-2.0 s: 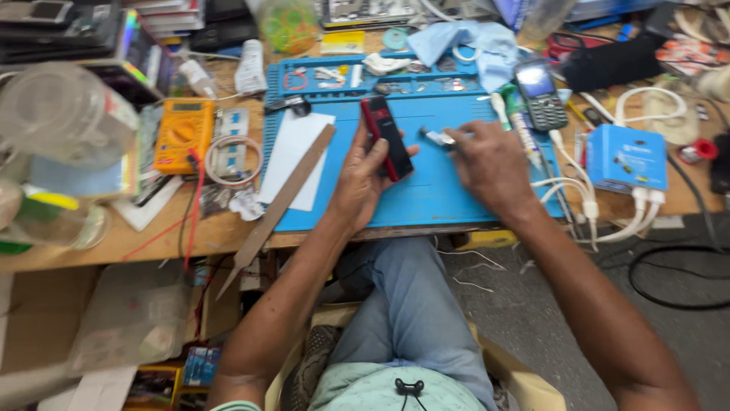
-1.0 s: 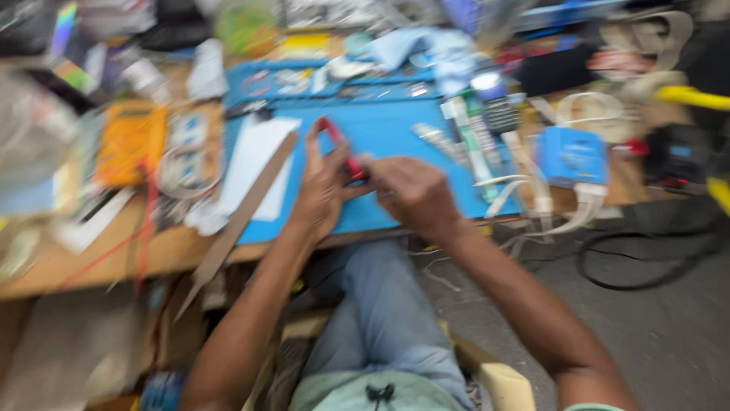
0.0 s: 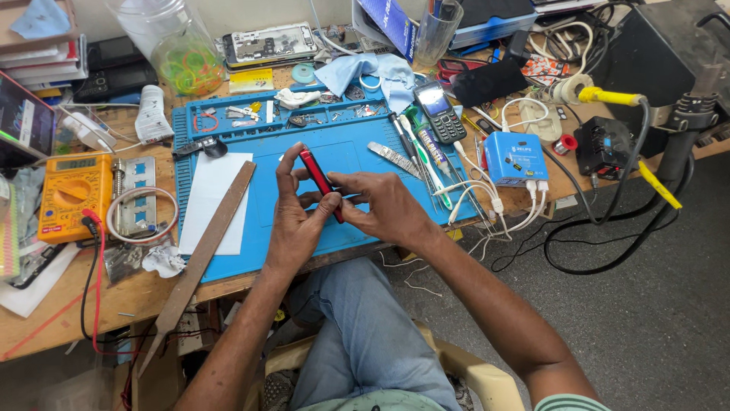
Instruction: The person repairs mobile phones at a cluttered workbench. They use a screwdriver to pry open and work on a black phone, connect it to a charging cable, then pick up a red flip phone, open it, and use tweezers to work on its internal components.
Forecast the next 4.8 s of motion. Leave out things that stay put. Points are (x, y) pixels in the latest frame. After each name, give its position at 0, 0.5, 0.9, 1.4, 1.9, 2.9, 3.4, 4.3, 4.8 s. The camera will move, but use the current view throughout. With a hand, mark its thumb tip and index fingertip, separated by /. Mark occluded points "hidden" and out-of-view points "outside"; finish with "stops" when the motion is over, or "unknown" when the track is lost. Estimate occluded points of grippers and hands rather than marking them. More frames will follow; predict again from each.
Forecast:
red phone body: (321, 183) (333, 179) (334, 174) (332, 170) (342, 184) (312, 193) (297, 185) (319, 198) (322, 211)
black phone back cover: hidden hidden hidden hidden (361, 177) (365, 156) stops
phone battery with white label: hidden hidden hidden hidden hidden (317, 205) (361, 185) (364, 153) (364, 153)
left hand: (337, 196)/(296, 146) (344, 193)/(310, 142) (356, 208)/(319, 142) (352, 219)/(322, 149) (353, 212)/(334, 150) (301, 181)/(298, 143) (273, 174)/(272, 144) (304, 212)/(287, 171) (308, 234)/(297, 191)
right hand: (338, 203)/(324, 170) (345, 195)/(332, 163) (347, 185)/(331, 155) (338, 177)/(332, 146) (364, 155)/(352, 130) (333, 203)/(303, 171) (370, 185)/(356, 172) (349, 217)/(342, 156) (465, 147)/(462, 138)

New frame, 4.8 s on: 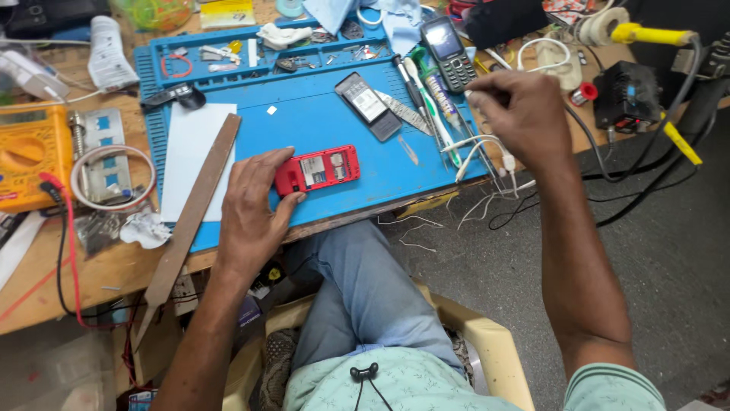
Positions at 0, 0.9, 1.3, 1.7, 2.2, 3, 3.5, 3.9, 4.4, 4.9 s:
red phone body: (318, 170) (324, 169) (327, 171) (327, 172) (329, 169) (311, 174) (307, 164) (295, 149) (298, 139) (302, 139)
black and silver screwdriver: (414, 94) (426, 95) (432, 96) (417, 113) (403, 112) (402, 131) stops
silver tweezers: (435, 118) (435, 118) hidden hidden hidden hidden (434, 138) (426, 134) stops
left hand: (304, 196)/(289, 148) (313, 195)/(298, 150) (315, 198)/(300, 151) (315, 197)/(300, 151) (316, 195)/(288, 144) (288, 185)/(277, 166) (284, 174)/(279, 158) (273, 124)/(276, 103) (294, 104)/(295, 91) (298, 106)/(300, 92)
right hand: (474, 97)/(471, 86) (419, 60)/(427, 61) (432, 105)/(477, 56) (423, 128)/(454, 61) (423, 127)/(425, 99) (436, 130)/(436, 120) (426, 104)/(434, 96) (326, 183)/(318, 153) (331, 177)/(319, 162) (334, 178)/(322, 163)

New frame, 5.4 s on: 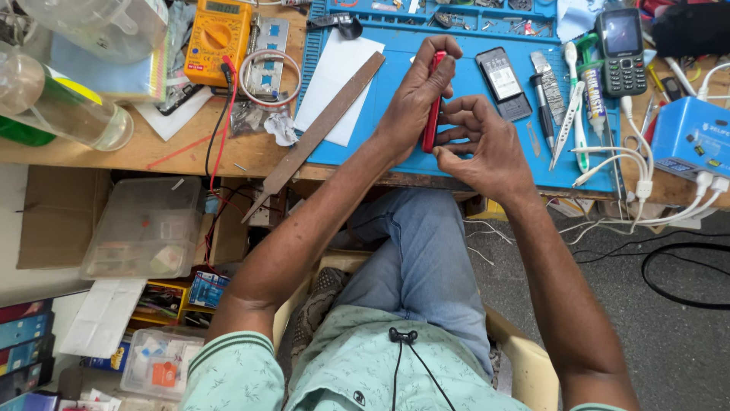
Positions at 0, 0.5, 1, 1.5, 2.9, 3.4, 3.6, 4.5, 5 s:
red phone body: (433, 102) (442, 101) (445, 101) (452, 105) (452, 126) (441, 140) stops
left hand: (449, 61)/(463, 60) (432, 50)/(466, 58) (437, 52)/(476, 45) (453, 137)/(453, 67) (460, 156)/(454, 63) (440, 200)/(455, 81) (447, 195)/(455, 85) stops
right hand: (439, 149)/(448, 110) (441, 139)/(457, 95) (455, 92)/(479, 47) (475, 88)/(469, 58) (485, 131)/(479, 120) (458, 161)/(450, 122) (457, 176)/(456, 122) (465, 173)/(464, 91) (462, 180)/(462, 103)

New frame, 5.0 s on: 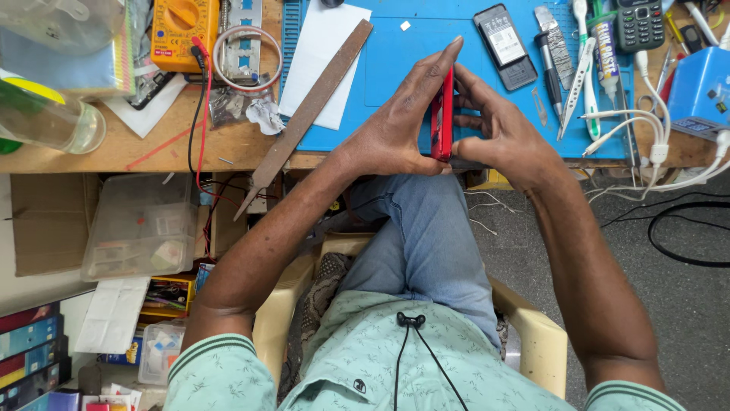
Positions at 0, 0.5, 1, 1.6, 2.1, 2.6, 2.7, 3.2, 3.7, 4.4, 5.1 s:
red phone body: (441, 112) (443, 110) (444, 94) (451, 63) (440, 40) (415, 25) (416, 26) (419, 33) (421, 37) (394, 52) (388, 70)
black phone faceplate with keypad: (452, 114) (455, 116) (456, 103) (470, 66) (482, 70) (464, 113) stops
silver tweezers: (576, 88) (576, 88) (576, 88) (576, 88) (576, 88) (576, 88) (576, 88) (576, 88) (576, 88) (576, 88) (588, 79)
left hand: (444, 172)/(454, 47) (445, 172)/(456, 42) (448, 160)/(451, 21) (451, 101)/(458, 23) (440, 84)/(443, 21) (386, 31)/(414, 3) (386, 31)/(415, 6) (381, 29)/(418, 17) (379, 27)/(422, 22) (361, 32)/(392, 22) (359, 46)/(394, 19)
right hand: (463, 155)/(460, 71) (461, 90)/(465, 49) (464, 47)/(456, 30) (478, 65)/(482, 25) (511, 66)/(505, 18) (517, 90)/(510, 64) (523, 81)/(516, 57) (554, 86)/(564, 60) (530, 96)/(552, 84) (565, 60)/(573, 54) (564, 80)/(579, 81)

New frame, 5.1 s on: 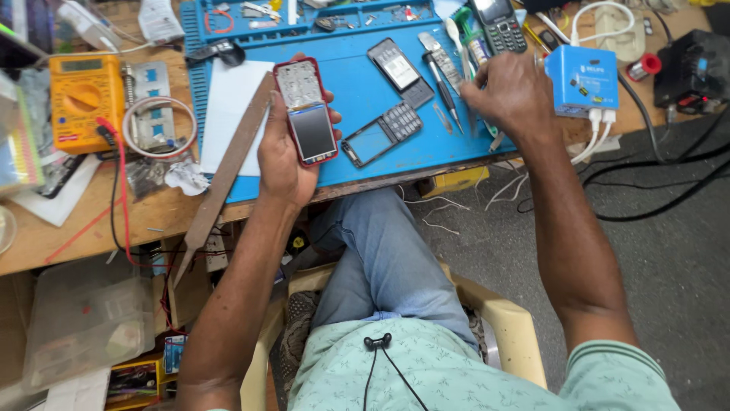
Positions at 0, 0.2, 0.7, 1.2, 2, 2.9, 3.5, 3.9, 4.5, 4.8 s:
red phone body: (306, 111) (313, 110) (316, 111) (324, 111) (313, 106) (314, 102) (305, 117) (314, 120) (319, 123) (322, 125)
silver tweezers: (469, 91) (458, 89) (407, 75) (358, 98) (398, 101) (365, 107) (396, 100) (298, 159) (307, 147) (304, 150)
left hand: (271, 95)/(300, 65) (276, 96)/(305, 70) (281, 93)/(320, 81) (288, 94)/(324, 86) (280, 89)/(324, 83) (265, 94)/(272, 63) (250, 105)/(273, 57) (268, 101)/(301, 69) (278, 97)/(309, 65) (280, 99)/(313, 69)
right hand: (468, 89)/(482, 86) (475, 64)/(488, 72) (375, 97)/(392, 74) (351, 101)/(360, 82) (378, 103)/(401, 84) (353, 119)/(370, 112) (395, 95)/(390, 103) (316, 157)/(304, 126) (324, 144)/(309, 109) (320, 149)/(311, 125)

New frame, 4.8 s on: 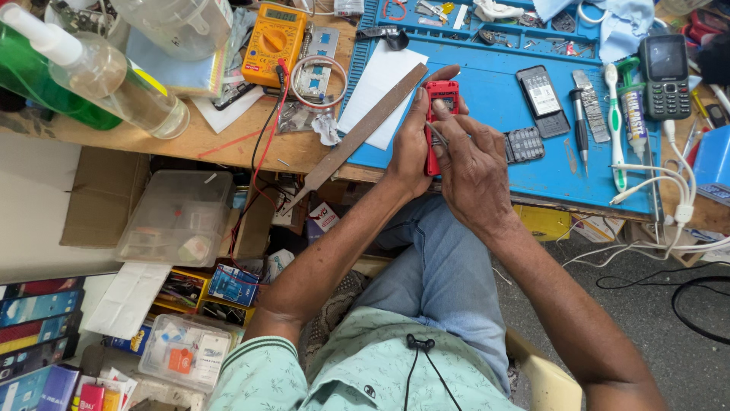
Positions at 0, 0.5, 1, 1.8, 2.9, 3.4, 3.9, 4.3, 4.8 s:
red phone body: (441, 126) (439, 121) (438, 97) (443, 110) (425, 139) (419, 130) (420, 131) (415, 129) (414, 127)
silver tweezers: (439, 137) (469, 126) (518, 93) (498, 133) (500, 157) (536, 170) (515, 166) (514, 173) (499, 187)
left hand: (416, 90)/(454, 74) (414, 83)/(451, 67) (450, 63)/(461, 46) (419, 74)/(457, 55) (370, 123)/(410, 96) (370, 99)/(431, 86) (372, 100)/(432, 89) (365, 106)/(418, 90) (364, 107)/(413, 89)
right hand: (435, 145)/(437, 122) (457, 132)/(458, 108) (504, 104)/(498, 98) (463, 126)/(480, 119) (460, 156)/(456, 142) (552, 156)/(508, 158) (475, 159)/(491, 147) (479, 164)/(492, 155) (468, 175)/(476, 164)

